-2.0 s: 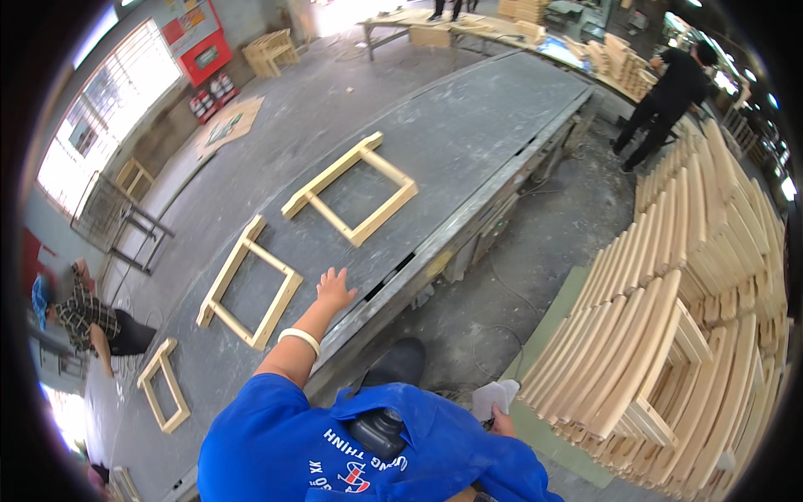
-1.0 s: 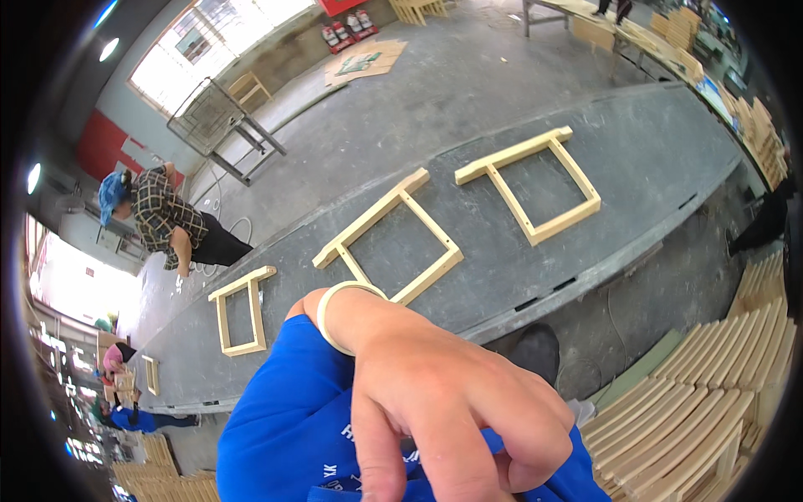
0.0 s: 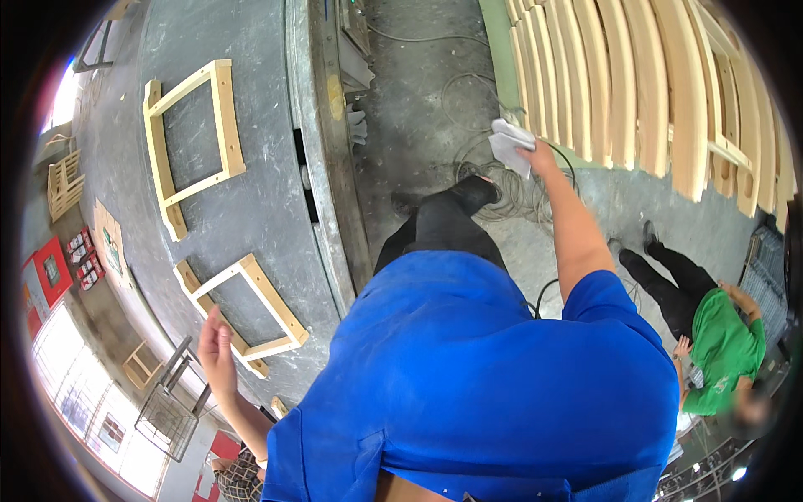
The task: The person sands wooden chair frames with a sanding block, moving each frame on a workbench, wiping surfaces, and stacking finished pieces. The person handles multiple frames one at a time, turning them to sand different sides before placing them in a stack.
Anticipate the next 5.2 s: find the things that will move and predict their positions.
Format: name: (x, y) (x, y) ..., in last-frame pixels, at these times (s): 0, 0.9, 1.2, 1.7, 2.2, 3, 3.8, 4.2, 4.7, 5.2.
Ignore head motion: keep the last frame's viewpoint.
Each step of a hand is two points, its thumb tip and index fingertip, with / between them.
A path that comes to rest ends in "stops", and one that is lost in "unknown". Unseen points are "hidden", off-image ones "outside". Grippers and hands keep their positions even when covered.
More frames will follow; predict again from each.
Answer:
wooden chair side frame: (191, 138) (191, 138) (191, 138) (197, 138) (154, 145) (215, 122) (206, 115) (208, 136) stops
folded white sandpaper sheet: (512, 146) (486, 112) outside (302, 60) (226, 34) (312, 11) (300, 108) outside (228, 50) (220, 26)
air blow gun with hose: (527, 136) (505, 148) (423, 8) (286, 68) (214, 52) (291, 15) (289, 126) outside outside outside
left hand: (223, 326)/(215, 306) (243, 327)/(234, 313) (234, 219)/(223, 206) (255, 126)/(245, 129) (171, 153)/(156, 160) (169, 139)/(155, 146) (261, 195)/(251, 195) (275, 223)/(264, 222) (274, 210)/(262, 211) (269, 205)/(258, 204)
right hand: (515, 148)/(522, 139) (486, 116)/(497, 111) outside (295, 49)/(290, 41) (222, 23)/(221, 29) (309, 7)/outside (304, 83)/(301, 80) outside (232, 60)/(218, 45) (223, 50)/(213, 36)

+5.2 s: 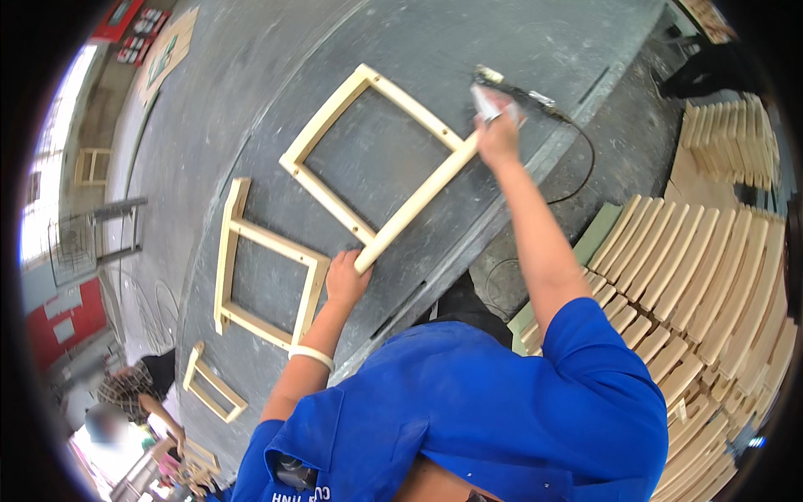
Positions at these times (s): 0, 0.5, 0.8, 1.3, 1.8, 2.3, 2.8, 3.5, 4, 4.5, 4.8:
wooden chair side frame: (386, 163) (385, 161) (385, 161) (385, 161) (390, 146) (353, 207) (404, 204) (378, 188) (343, 148) (328, 162) (328, 193)
folded white sandpaper sheet: (494, 107) (400, 225) (353, 274) (344, 314) (527, 249) (510, 262) (398, 86) (326, 101) (417, 281) (406, 316) (320, 191)
left hand: (370, 266)/(361, 253) (310, 304)/(301, 287) (289, 328)/(279, 316) (331, 260)/(322, 241) (414, 201)/(407, 176) (347, 227)/(381, 207) (369, 221)/(421, 201) (334, 195)/(408, 171) (280, 134)/(352, 105) (279, 154)/(353, 134) (271, 178)/(343, 134)
right hand: (472, 126)/(480, 103) (400, 255)/(379, 229) (366, 287)/(344, 275) (359, 326)/(345, 312) (533, 259)/(527, 250) (484, 294)/(504, 259) (334, 147)/(364, 58) (277, 156)/(286, 71) (383, 300)/(393, 255) (379, 325)/(378, 291) (318, 235)/(292, 190)

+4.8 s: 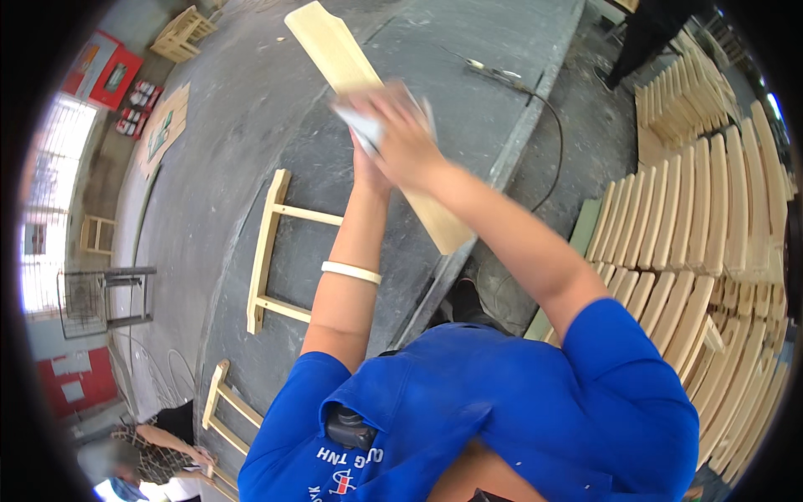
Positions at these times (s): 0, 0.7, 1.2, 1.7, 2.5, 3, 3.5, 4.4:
wooden chair side frame: (379, 132) (346, 196) (658, 162) (704, 417) (694, 366) (695, 360) (708, 384) hidden
folded white sandpaper sheet: (380, 117) (498, 277) (552, 343) outside (667, 403) (672, 399) (674, 380) (468, 203)
left hand: (340, 120)/(384, 101) (335, 203)/(345, 154) (526, 263)/(570, 226) (671, 375)/(673, 403) (686, 321)/(690, 331) (681, 323)/(687, 332) (679, 375)/(685, 359) (460, 222)/(456, 217)
right hand: (374, 156)/(363, 114) (518, 261)/(503, 257) (565, 348)/(556, 339) outside (673, 421)/(671, 405) (677, 417)/(675, 402) (683, 394)/(677, 379) (479, 188)/(468, 187)

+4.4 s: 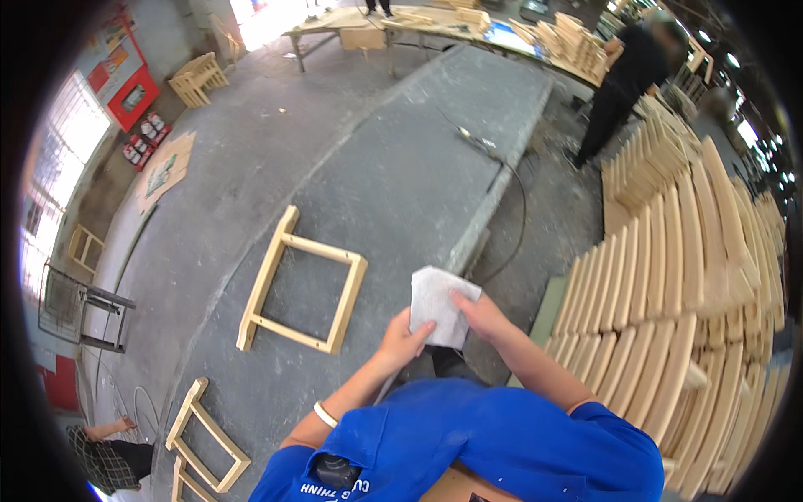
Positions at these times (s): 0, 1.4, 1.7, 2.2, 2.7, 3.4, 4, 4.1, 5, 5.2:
wooden chair side frame: (301, 289) (301, 289) (301, 289) (301, 289) (309, 279) (241, 280) (249, 317) (250, 318) (294, 331) (296, 329)
folded white sandpaper sheet: (442, 306) (398, 287) (396, 308) (350, 319) (409, 324) (346, 303) (323, 341) (321, 378) (379, 409) (420, 334)
air blow gun with hose: (479, 142) (362, 269) (353, 305) (375, 310) (418, 306) (360, 272) (315, 304) (310, 351) (351, 408) (402, 322)
left hand: (434, 323)/(432, 318) (329, 256)/(344, 257) (287, 290)/(308, 292) (292, 285)/(322, 294) (291, 285)/(271, 272) (224, 272)/(216, 250) (253, 335)/(235, 304) (253, 334)/(235, 305) (299, 406)/(288, 395) (298, 407)/(288, 398)
right hand: (451, 293)/(442, 291) (414, 278)/(411, 275) (396, 290)/(382, 289) (352, 313)/(328, 333) (410, 322)/(414, 315) (347, 293)/(356, 281) (331, 355)/(342, 347) (322, 379)/(334, 370) (380, 408)/(390, 402) (414, 328)/(424, 317)

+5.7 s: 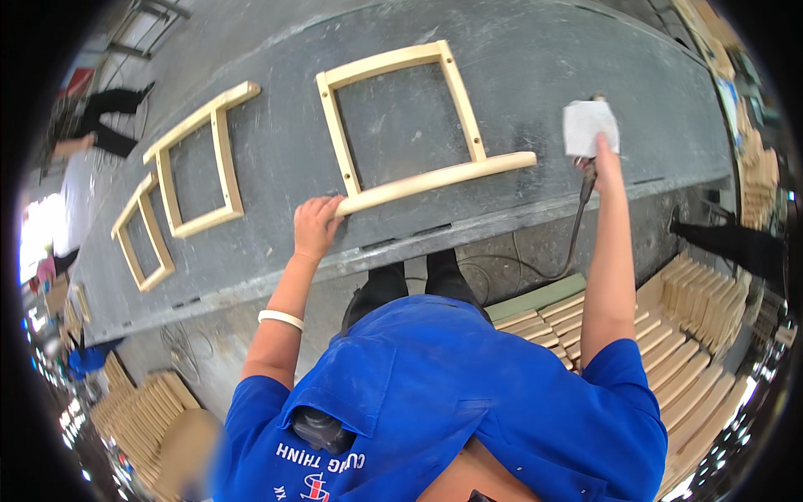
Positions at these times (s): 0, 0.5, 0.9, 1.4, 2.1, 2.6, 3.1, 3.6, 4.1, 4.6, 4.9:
wooden chair side frame: (408, 125) (403, 128) (404, 133) (398, 132) (408, 130) (433, 142) (426, 137) (455, 145) (464, 146) (451, 141) (450, 144)
folded white sandpaper sheet: (590, 128) (543, 108) (417, 185) (441, 189) (323, 226) (449, 192) (504, 154) (506, 186) (537, 169) (558, 149) (528, 173)
air blow gun with hose: (592, 144) (576, 124) stops
left hand: (338, 218)/(340, 198) (334, 222)/(317, 203) (342, 221)/(320, 210) (338, 223)/(323, 207) (332, 222)/(327, 210) (377, 249)/(376, 233) (392, 160)/(411, 138) (419, 178)/(436, 153) (429, 181)/(444, 158) (416, 181)/(433, 162) (415, 182)/(433, 162)
right hand: (600, 131)/(584, 135) (546, 135)/(542, 122) (418, 207)/(395, 178) (440, 211)/(415, 180) (334, 244)/(309, 223) (423, 211)/(446, 178) (482, 151)/(511, 140) (496, 189)/(515, 165) (523, 171)/(548, 156) (547, 153)/(565, 138) (518, 175)/(539, 157)

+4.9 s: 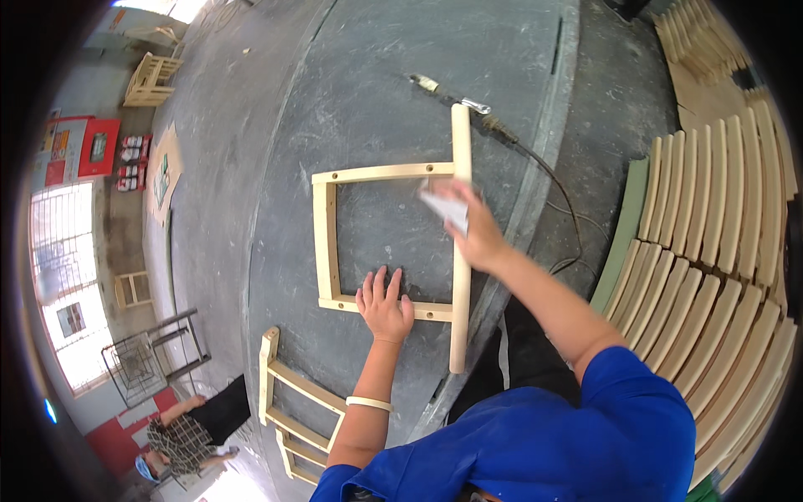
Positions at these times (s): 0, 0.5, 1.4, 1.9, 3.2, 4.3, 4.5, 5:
wooden chair side frame: (394, 241) (403, 239) (285, 426) (285, 426) (341, 299) (370, 272) stops
folded white sandpaper sheet: (445, 205) (446, 102) (384, 189) (369, 186) (330, 199) (317, 279) (302, 277) (437, 162)
left hand: (404, 299)/(397, 272) (409, 295)/(399, 267) (306, 454)/(258, 443) unknown
right hand: (442, 215)/(433, 184) (446, 116)/(450, 90) (387, 200)/(364, 181) (382, 200)/(363, 181) (335, 215)/(316, 206) (325, 293)/(305, 281) (316, 291)/(300, 278) (434, 144)/(439, 147)

